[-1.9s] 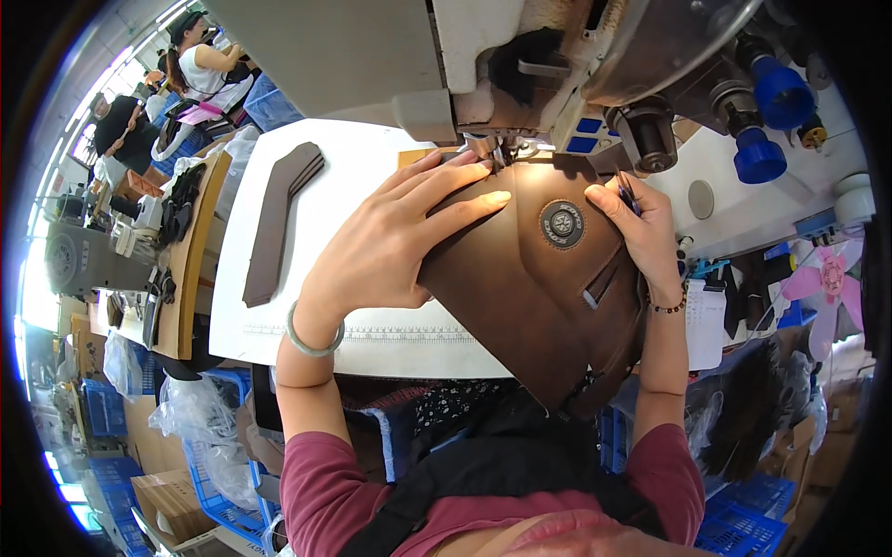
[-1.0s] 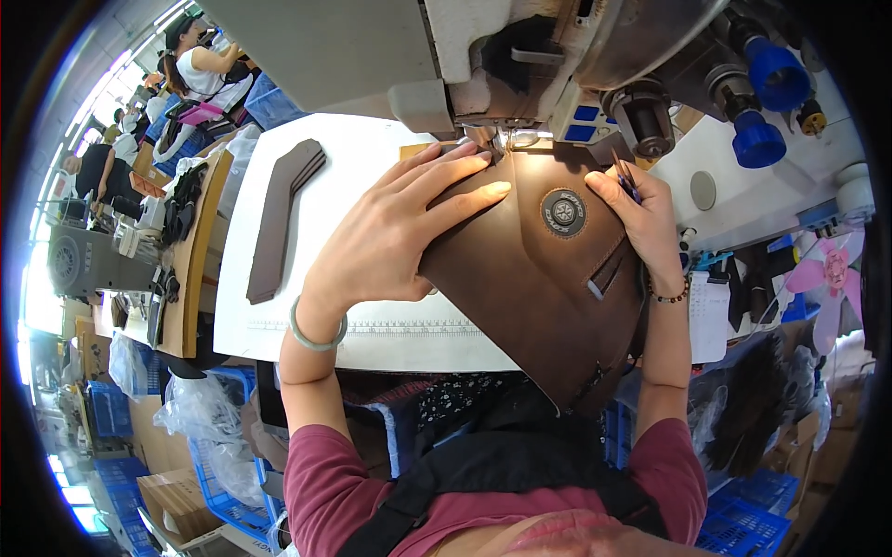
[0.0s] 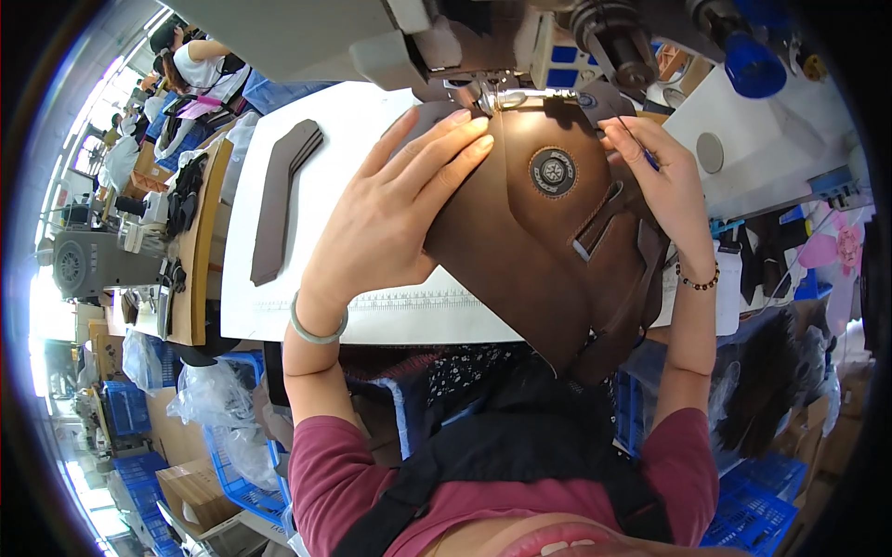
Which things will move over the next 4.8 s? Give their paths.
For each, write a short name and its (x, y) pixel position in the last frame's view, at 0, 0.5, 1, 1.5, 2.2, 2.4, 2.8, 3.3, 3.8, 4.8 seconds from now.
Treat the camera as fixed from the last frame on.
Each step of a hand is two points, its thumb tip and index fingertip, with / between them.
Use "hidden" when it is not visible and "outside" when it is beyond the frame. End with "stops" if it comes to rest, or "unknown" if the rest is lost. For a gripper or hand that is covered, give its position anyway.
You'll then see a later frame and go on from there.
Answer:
brown leather bag panel with round badge: (574, 226) (584, 225) (580, 227) (583, 227) (590, 229) (594, 224) (587, 223) (580, 222) (580, 219) (590, 209)
angled dark brown leather strip: (485, 244) (478, 249) (488, 258) (496, 257) (505, 260) (508, 257) (496, 255) (481, 235) (489, 247) (499, 241)
blue-handled scissors: (645, 152) (623, 150) (615, 145) (616, 139) (631, 153) (632, 140) (627, 138) (623, 134) (623, 134) (635, 127)
left hand: (427, 220)/(491, 150) (462, 216)/(468, 151) (485, 216)/(493, 174) (477, 205)/(493, 180) (480, 218)/(492, 190) (484, 211)/(496, 182) (477, 202)/(489, 178) (493, 222)/(475, 180) (485, 205)/(497, 187) (489, 201)/(496, 181)
right hand: (612, 130)/(616, 138) (586, 142)/(593, 162) (585, 146)/(586, 163) (586, 143)/(571, 157) (591, 149)/(583, 159) (593, 139)/(582, 149) (590, 137)/(580, 142) (586, 139)/(573, 143) (584, 138)/(573, 143) (596, 122)/(599, 129)

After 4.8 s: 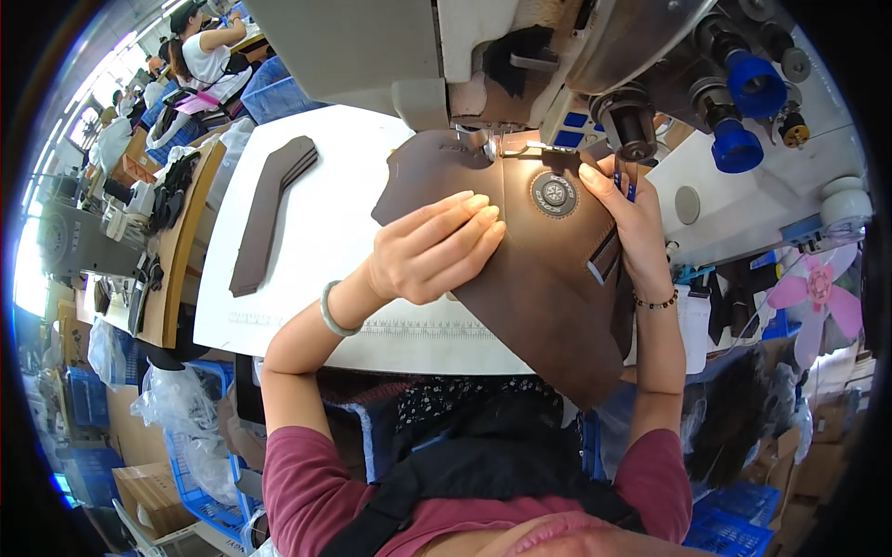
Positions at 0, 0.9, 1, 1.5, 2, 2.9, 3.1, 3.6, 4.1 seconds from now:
brown leather bag panel with round badge: (574, 253) (573, 234) (571, 233) (571, 220) (570, 220) (573, 224) (575, 227) (574, 216) (568, 210)
angled dark brown leather strip: (488, 278) (484, 254) (483, 256) (481, 238) (493, 166) (495, 255) (497, 258) (500, 244) (492, 236)
blue-handled scissors: (623, 180) (628, 169) (627, 169) (623, 162) (619, 155) (624, 165) (633, 176) hidden hidden
left hand: (482, 240)/(491, 222) (480, 217)/(491, 198) (478, 218)/(490, 199) (486, 210)/(490, 188) (478, 192)/(476, 176) (490, 229)/(504, 207) (492, 239)/(507, 214) (495, 224)/(506, 201) (492, 215)/(502, 190)
right hand: (587, 172)/(588, 179) (593, 153)/(588, 160) (590, 154)/(587, 159) (595, 146)/(583, 160) (610, 156)/(587, 156) (587, 166)/(585, 176) (587, 172)/(589, 184) (587, 159)/(597, 175) (582, 164)/(589, 156)

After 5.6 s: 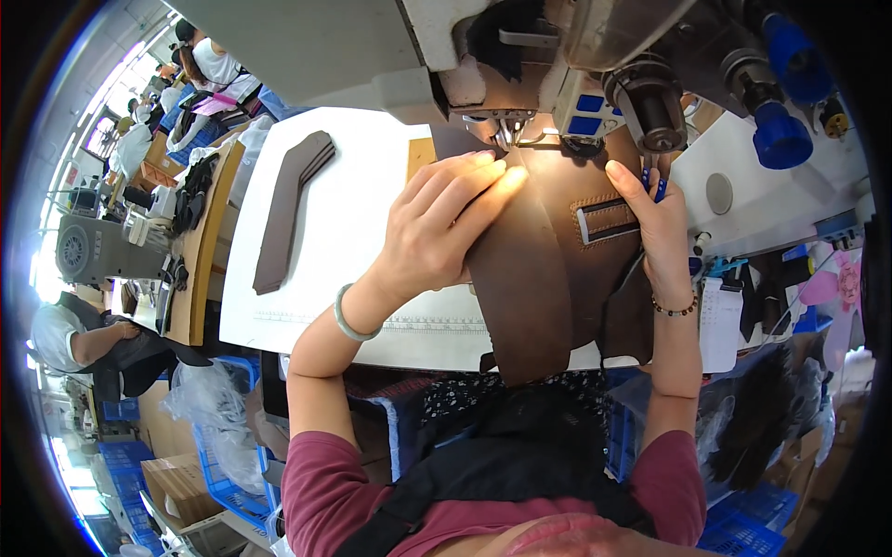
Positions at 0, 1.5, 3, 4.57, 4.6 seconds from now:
angled dark brown leather strip: (502, 237) (487, 224) (475, 208) stops
blue-handled scissors: (654, 181) (652, 177) (655, 184) (657, 230) (656, 229)
left hand: (504, 229)/(515, 179) (500, 233)/(517, 216) (487, 210)/(502, 196) (489, 228)/(502, 216) (489, 229)/(502, 217)
right hand: (618, 163)/(609, 165) (611, 190)/(592, 187) (616, 176)/(601, 165) (605, 237)/(592, 218) (605, 236)/(591, 218)

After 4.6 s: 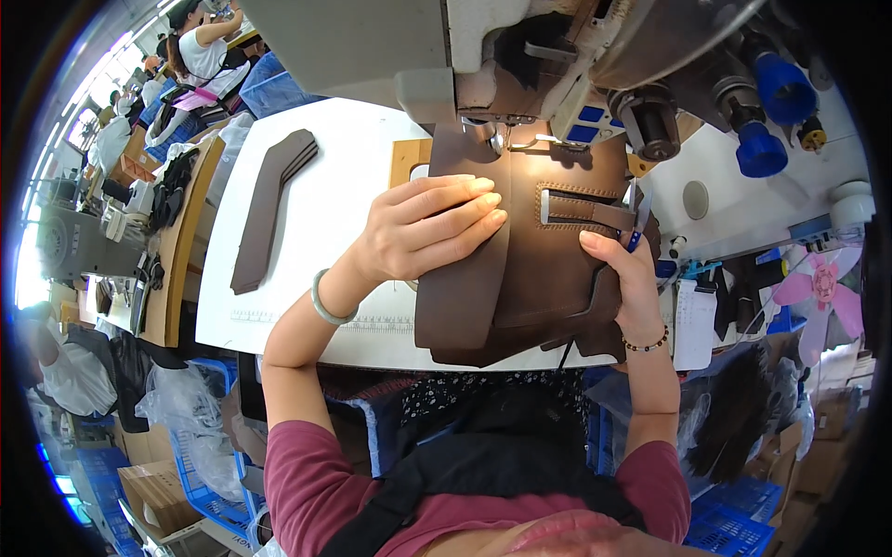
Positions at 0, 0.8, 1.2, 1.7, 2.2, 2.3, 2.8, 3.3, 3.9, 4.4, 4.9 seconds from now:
brown leather bag panel with round badge: (552, 213) (552, 189) (549, 188) (552, 194) (548, 193) (548, 191) (549, 189) (552, 202) (549, 199) (544, 210) (563, 211)
angled dark brown leather strip: (467, 209) (466, 186) (464, 175) (470, 172) (463, 174) (464, 170) (464, 162) (468, 156) (466, 157) (455, 161) (470, 156)
blue-handled scissors: (637, 230) (640, 199) (637, 193) (640, 196) (636, 192) (636, 186) (634, 178) (637, 253) (620, 269) (669, 292) (688, 317)
left hand: (477, 227)/(492, 215) (475, 206)/(495, 183) (473, 213)/(493, 174) (470, 220)/(493, 193) (463, 218)/(492, 186) (463, 212)/(492, 181) (462, 214)/(490, 187) (467, 214)/(487, 197) (485, 228)/(499, 213) (473, 231)/(488, 223) (484, 221)/(499, 210)
right hand: (588, 236)/(574, 219) (592, 205)/(579, 185) (592, 195)/(581, 179) (587, 201)/(580, 183) (586, 197)/(579, 173) (586, 191)/(580, 168) (584, 184)/(585, 148) (603, 232)/(608, 241) (586, 238)/(586, 235) (678, 294)/(666, 297) (684, 327)/(695, 311)

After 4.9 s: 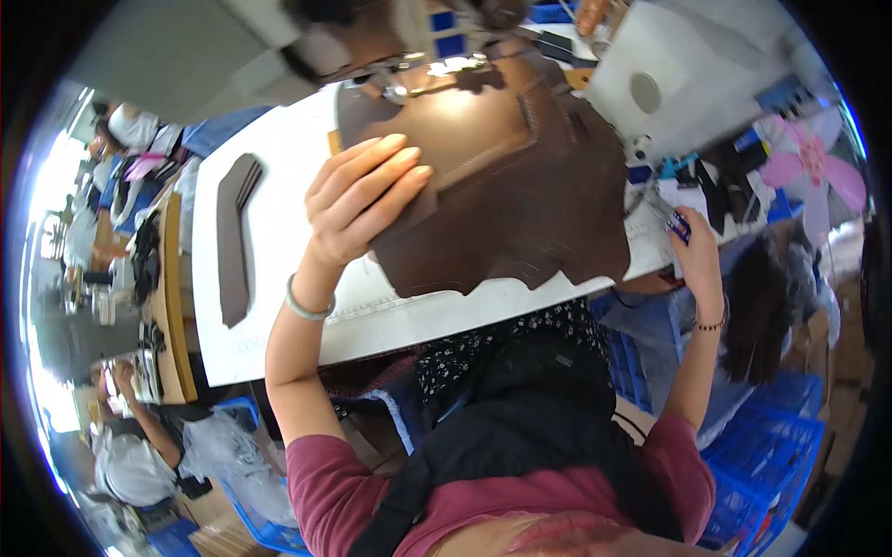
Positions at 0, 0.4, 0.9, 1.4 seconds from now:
brown leather bag panel with round badge: (488, 146) (467, 148) (469, 169) (491, 154)
angled dark brown leather strip: (374, 125) (362, 135) (370, 143) (366, 146)
left hand: (411, 184)/(419, 168) (404, 198)/(410, 178) (403, 200)/(412, 180) (399, 202)/(404, 180)
right hand: (674, 233)/(681, 213) (600, 220)/(602, 179) (502, 194)/(462, 161) (487, 195)/(454, 168)

